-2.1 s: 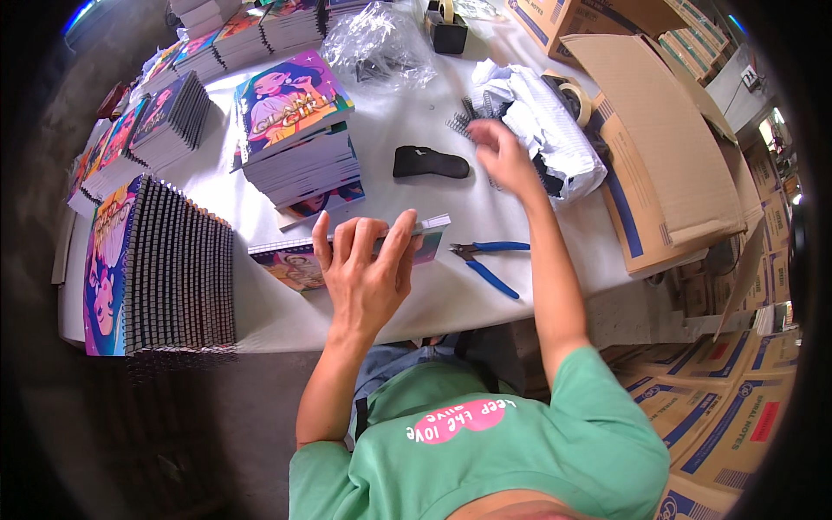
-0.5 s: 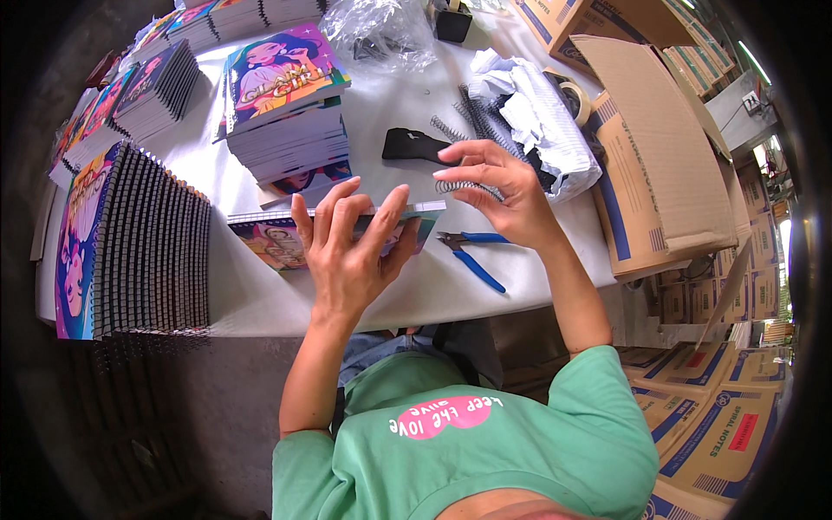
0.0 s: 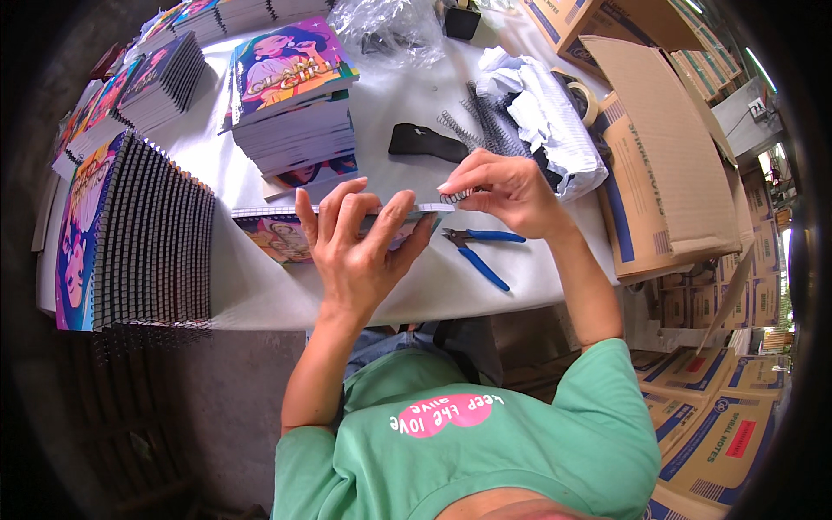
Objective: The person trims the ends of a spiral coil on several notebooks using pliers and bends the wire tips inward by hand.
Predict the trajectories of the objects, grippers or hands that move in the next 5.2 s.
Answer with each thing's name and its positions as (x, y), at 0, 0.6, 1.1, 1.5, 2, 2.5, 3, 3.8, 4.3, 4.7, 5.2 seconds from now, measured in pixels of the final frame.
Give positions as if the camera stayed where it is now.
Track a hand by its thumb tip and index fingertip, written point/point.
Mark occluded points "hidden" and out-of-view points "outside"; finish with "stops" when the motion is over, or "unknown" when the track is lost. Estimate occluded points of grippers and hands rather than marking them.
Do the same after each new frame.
Glam Girl notebook: (341, 230) (339, 230) (336, 222) (339, 232) (332, 235) (328, 240) (325, 245) (343, 242) (348, 247) (356, 251) (354, 250)
black rubber pad: (426, 143) (426, 143) (426, 143) (418, 140) (462, 213) (490, 219) (465, 257) (452, 221) (379, 215) (396, 226) (307, 197)
black spiral coil: (468, 194) (484, 189) (462, 190) (490, 254) (486, 256) (476, 248) (456, 261) (408, 237) (395, 243) (406, 256) (361, 234)
left hand: (417, 220)/(412, 197) (417, 213)/(402, 199) (414, 205)/(396, 197) (415, 249)/(401, 220) (417, 242)/(376, 238) (421, 255)/(378, 239) (423, 262)/(352, 191) (365, 247)/(310, 225) (360, 244)/(300, 229) (347, 245)/(286, 221) (341, 241)/(262, 213)
right hand: (465, 207)/(448, 190) (459, 201)/(452, 170) (455, 188)/(431, 169) (434, 162)/(420, 140) (470, 217)/(456, 218) (449, 206)/(433, 208) (432, 212)/(408, 217) (399, 189)/(375, 187) (379, 211)/(359, 204) (358, 201)/(329, 195) (336, 201)/(302, 193)

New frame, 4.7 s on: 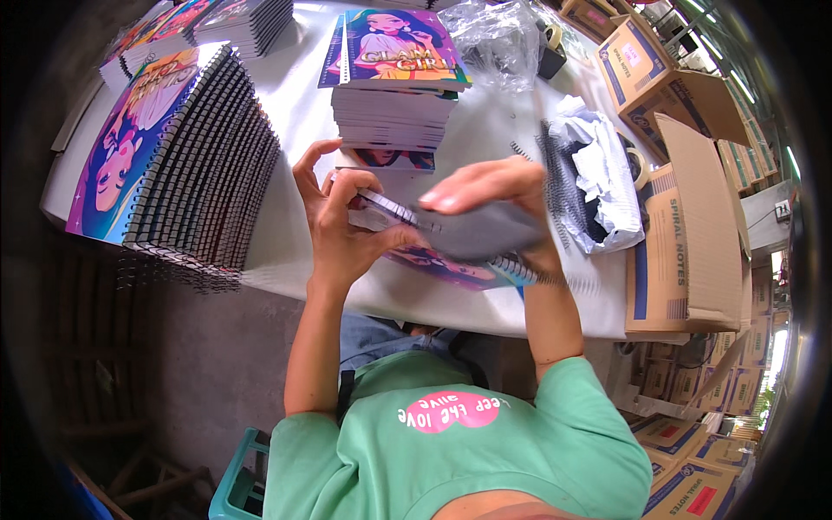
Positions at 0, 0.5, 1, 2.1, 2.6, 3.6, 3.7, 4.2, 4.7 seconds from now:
Glam Girl notebook: (435, 243) (432, 242) (434, 241) (460, 171) (435, 188) (140, 143) (139, 142) (130, 131) (130, 131)
black rubber pad: (478, 230) (395, 176) (381, 176) (511, 151) stops
blue-handled pliers: hidden hidden hidden (470, 251) (465, 265) hidden hidden hidden (593, 274)
black spiral coil: (501, 260) (457, 229) (449, 219) (467, 152) (437, 132) (97, 139) stops
left hand: (427, 235)/(371, 193) (421, 230)/(344, 178) (410, 221)/(341, 178) (420, 212)/(422, 181) (343, 185)/(295, 145) (57, 220)/(80, 199) (51, 225)/(76, 199) (39, 329)/(36, 300) (386, 95)/(342, 67)
right hand: (453, 197)/(434, 182) (428, 190)/(402, 172) (418, 179)/(395, 161) (453, 283)/(448, 237) (459, 289)/(463, 254) (205, 41)/(220, 26) (207, 36)/(218, 26) (299, 14)/outside (427, 49)/(451, 48)

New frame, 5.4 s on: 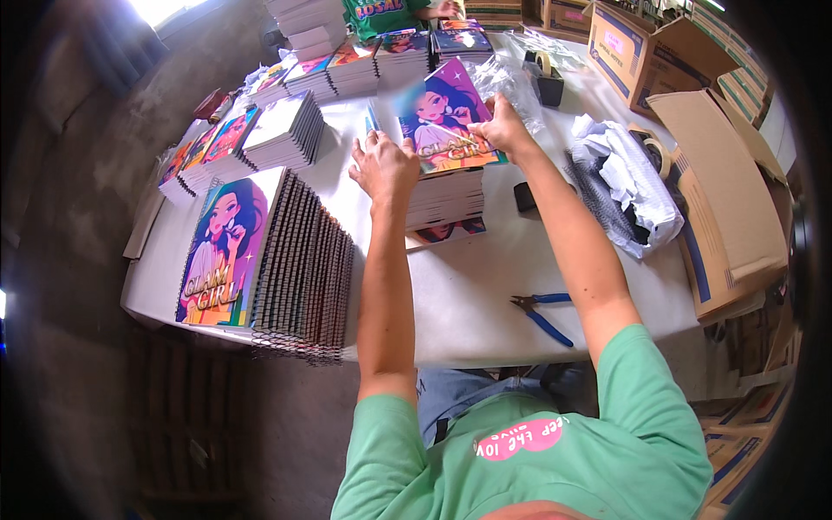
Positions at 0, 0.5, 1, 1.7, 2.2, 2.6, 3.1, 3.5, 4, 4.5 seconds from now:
Glam Girl notebook: (445, 123) (436, 103) (495, 263) (490, 294) (482, 297) (486, 291) (484, 287) (484, 285) (486, 285) (491, 283)
black rubber pad: (528, 196) (528, 196) (528, 196) (528, 196) (528, 196) (556, 198) (579, 212) (572, 236) stops
black spiral coil: hidden hidden hidden hidden hidden hidden (613, 227) (599, 258) (592, 263) (585, 277)
loose black spiral coil: (566, 239) (566, 239) (566, 239) (566, 239) (566, 239) (556, 167) (554, 181) stops
left hand: (408, 140)/(381, 137) (408, 125)/(400, 112) (450, 267)/(466, 244) (468, 306)/(427, 295) (521, 288)/(527, 265) (547, 296)/(524, 257) (559, 285)/(528, 264) (561, 285)/(528, 261) (560, 280)/(528, 262) (561, 284)/(532, 277)
right hand: (468, 128)/(484, 102) (462, 111)/(479, 94) (547, 318)/(548, 276) (519, 306)/(522, 290) (555, 292)/(543, 266) (575, 221)/(561, 194) (621, 235)/(606, 198) (592, 259)/(579, 245) (577, 272)/(568, 258) (586, 281)/(572, 269)

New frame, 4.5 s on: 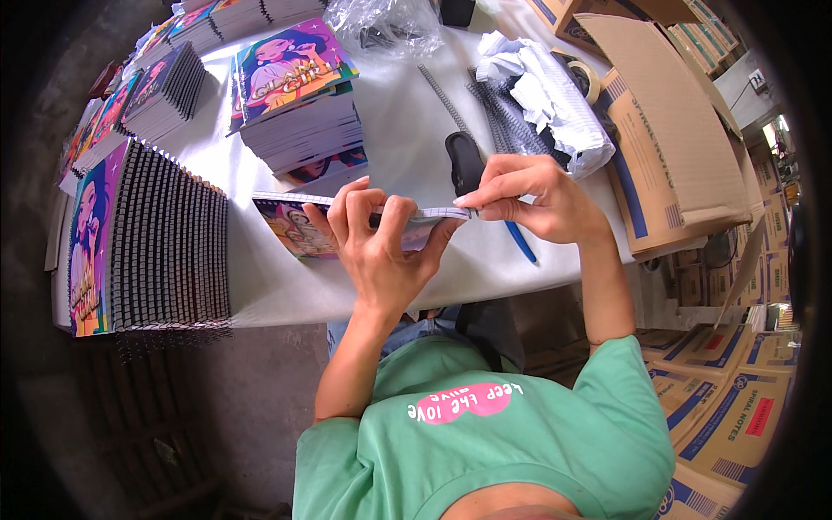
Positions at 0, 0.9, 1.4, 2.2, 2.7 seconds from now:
black spiral coil: (484, 212) (484, 207) (496, 204) (491, 192) (490, 194)
left hand: (455, 220)/(414, 215) (453, 211)/(411, 210) (435, 228)/(401, 195) (438, 217)/(421, 206) (436, 208)/(416, 187)
right hand: (486, 216)/(463, 203) (473, 215)/(462, 194) (486, 219)/(486, 194) (465, 208)/(467, 189) (458, 211)/(466, 185)

